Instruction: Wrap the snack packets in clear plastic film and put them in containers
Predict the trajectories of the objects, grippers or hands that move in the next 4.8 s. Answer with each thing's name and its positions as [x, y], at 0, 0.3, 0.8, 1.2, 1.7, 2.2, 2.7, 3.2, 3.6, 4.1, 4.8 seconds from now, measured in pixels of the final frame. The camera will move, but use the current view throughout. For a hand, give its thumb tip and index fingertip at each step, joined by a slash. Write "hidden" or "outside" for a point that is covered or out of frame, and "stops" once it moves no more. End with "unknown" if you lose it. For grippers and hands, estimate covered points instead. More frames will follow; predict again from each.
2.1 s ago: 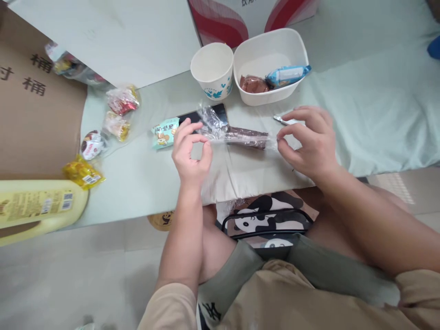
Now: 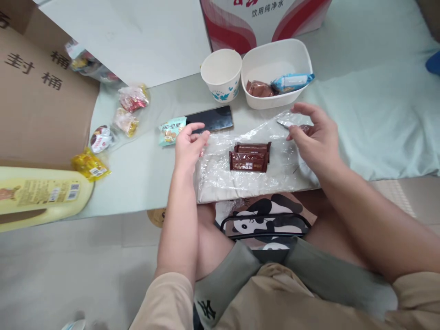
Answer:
clear plastic film sheet: [247, 160] [248, 160] [246, 159] [244, 156] [244, 156] [246, 155] [251, 153] [252, 153] [251, 154] [240, 162] [230, 157]
left hand: [210, 126]/[202, 128] [206, 127]/[199, 129] [199, 125]/[194, 133] [183, 117]/[180, 130] [191, 117]/[189, 127] [194, 111]/[191, 127] [195, 105]/[194, 123] [184, 108]/[196, 125] [201, 109]/[198, 125] [200, 111]/[201, 128] [181, 111]/[187, 128]
right hand: [290, 125]/[287, 102] [289, 127]/[287, 103] [289, 127]/[286, 106] [288, 126]/[283, 105] [288, 125]/[287, 106] [293, 112]/[288, 99] [286, 108]/[277, 97] [309, 97]/[298, 102] [310, 101]/[307, 92] [225, 134]/[216, 123] [230, 83]/[234, 98]

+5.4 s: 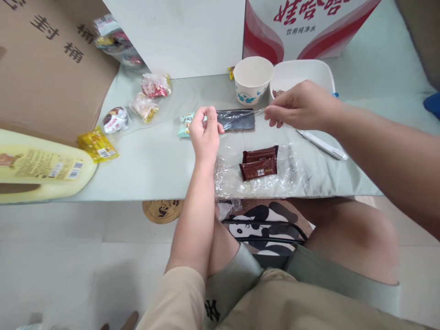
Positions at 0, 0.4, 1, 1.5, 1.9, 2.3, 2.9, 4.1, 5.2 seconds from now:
clear plastic film sheet: [256, 156] [256, 154] [254, 155] [255, 155] [253, 156] [254, 154] [255, 152] [256, 154] [247, 153]
left hand: [217, 100]/[215, 119] [211, 102]/[215, 118] [208, 102]/[213, 119] [211, 101]/[214, 119] [210, 102]/[213, 120] [211, 102]/[213, 119] [211, 104]/[214, 118] [211, 102]/[215, 115] [195, 108]/[188, 106]
right hand: [261, 114]/[269, 126] [266, 115]/[265, 110] [259, 120]/[260, 111] [261, 114]/[262, 114] [261, 114]/[262, 118] [262, 108]/[263, 111] [280, 73]/[283, 79] [267, 110]/[270, 116] [289, 186]/[274, 170]

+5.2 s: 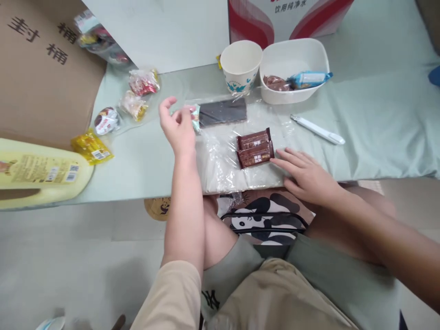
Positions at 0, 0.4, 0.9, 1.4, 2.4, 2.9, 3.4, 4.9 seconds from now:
pair of brown snack bars: [255, 148] [255, 148] [254, 151] [256, 156] [283, 67] stops
clear plastic film sheet: [237, 145] [251, 145] [251, 145] [251, 145] [251, 145] [262, 148] [270, 140] [263, 130]
left hand: [181, 102]/[174, 100] [216, 148]/[203, 133] [248, 158]/[247, 144] [243, 136]/[243, 132] [243, 151]/[244, 151] [237, 163]/[244, 163] [226, 149]/[222, 151] [217, 111]/[210, 114]
right hand: [284, 176]/[269, 160] [284, 175]/[269, 160] [272, 160]/[261, 150] [264, 156]/[259, 148] [284, 175]/[275, 159] [300, 180]/[290, 178] [320, 156]/[315, 154] [313, 114]/[315, 106]

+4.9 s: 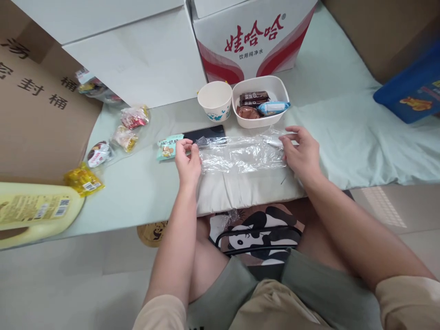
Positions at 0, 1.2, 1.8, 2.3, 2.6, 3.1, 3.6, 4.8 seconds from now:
clear plastic film sheet: [242, 153] [249, 182] [245, 164] [240, 163] [249, 172] [244, 168] [243, 160] [245, 146]
left hand: [198, 142]/[192, 144] [229, 171]/[226, 155] [236, 158]/[235, 155] [222, 156]/[222, 154] [225, 153]/[223, 162] [236, 162]/[231, 150] [234, 156]/[227, 154] [242, 138]/[234, 141]
right hand: [281, 138]/[283, 131] [257, 179]/[249, 157] [244, 158]/[253, 158] [259, 152]/[256, 151] [270, 149]/[268, 145] [254, 155]/[258, 140] [253, 159]/[255, 155] [259, 145]/[251, 147]

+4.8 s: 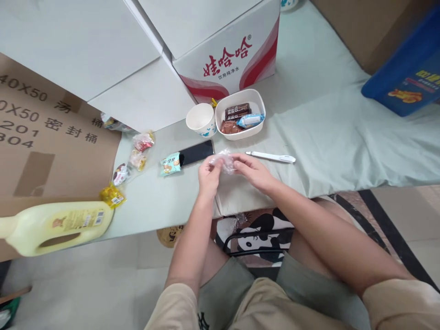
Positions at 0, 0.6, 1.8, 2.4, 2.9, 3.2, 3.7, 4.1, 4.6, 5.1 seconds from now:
clear plastic film sheet: [224, 162] [204, 116] hidden hidden hidden hidden hidden hidden hidden hidden
green and red snack packet bundle: [170, 164] hidden [150, 163] [211, 162] [213, 164] [201, 163] [224, 169] [231, 174] [230, 178] [226, 169]
clear plastic film wrapper: hidden hidden [148, 165] [208, 163] [210, 166] [198, 165] [221, 170] [223, 173] [221, 178] [226, 169]
white utility knife: [272, 157] [272, 157] [272, 157] [266, 158] [218, 168] [232, 168] [251, 157] [238, 172] stops
left hand: [219, 157]/[218, 157] [206, 123]/[206, 118] [149, 164]/[146, 152] [203, 167]/[201, 151] [213, 172]/[203, 155] [198, 167]/[186, 155] [224, 174]/[216, 167] [211, 166]/[210, 170] [215, 170]/[211, 170] [195, 167]/[190, 164]
right hand: [231, 163]/[228, 164] [232, 156]/[229, 165] [236, 166]/[234, 173] [274, 161]/[271, 150] [235, 169]/[233, 173] [249, 167]/[247, 168] [260, 160]/[255, 154] [236, 180]/[229, 170] [241, 184]/[233, 181] [265, 163]/[258, 163]

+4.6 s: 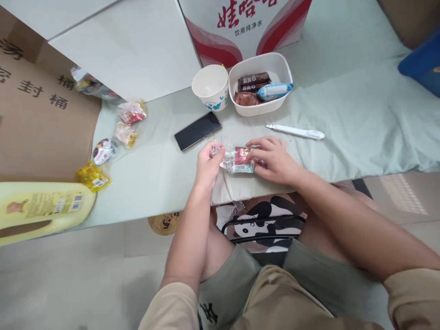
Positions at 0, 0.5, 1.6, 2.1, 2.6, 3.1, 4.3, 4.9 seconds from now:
green and red snack packet bundle: [241, 159] [236, 148] [239, 154] [243, 157] [240, 157] [244, 154] [247, 159] [241, 159]
clear plastic film wrapper: [232, 158] [239, 147] [229, 151] [240, 158] [244, 159] [249, 155] [233, 169] [243, 173]
left hand: [227, 147]/[221, 147] [201, 144]/[194, 140] [203, 154]/[207, 154] [213, 165]/[213, 174] [212, 174]/[213, 158] [212, 176]/[217, 169] [188, 145]/[186, 146] [214, 162]/[197, 149]
right hand: [255, 165]/[246, 162] [288, 141]/[278, 141] [260, 149]/[258, 153] [278, 160]/[274, 164] [282, 157]/[284, 159] [293, 143]/[291, 131] [278, 164]/[271, 146] [245, 172]/[245, 161]

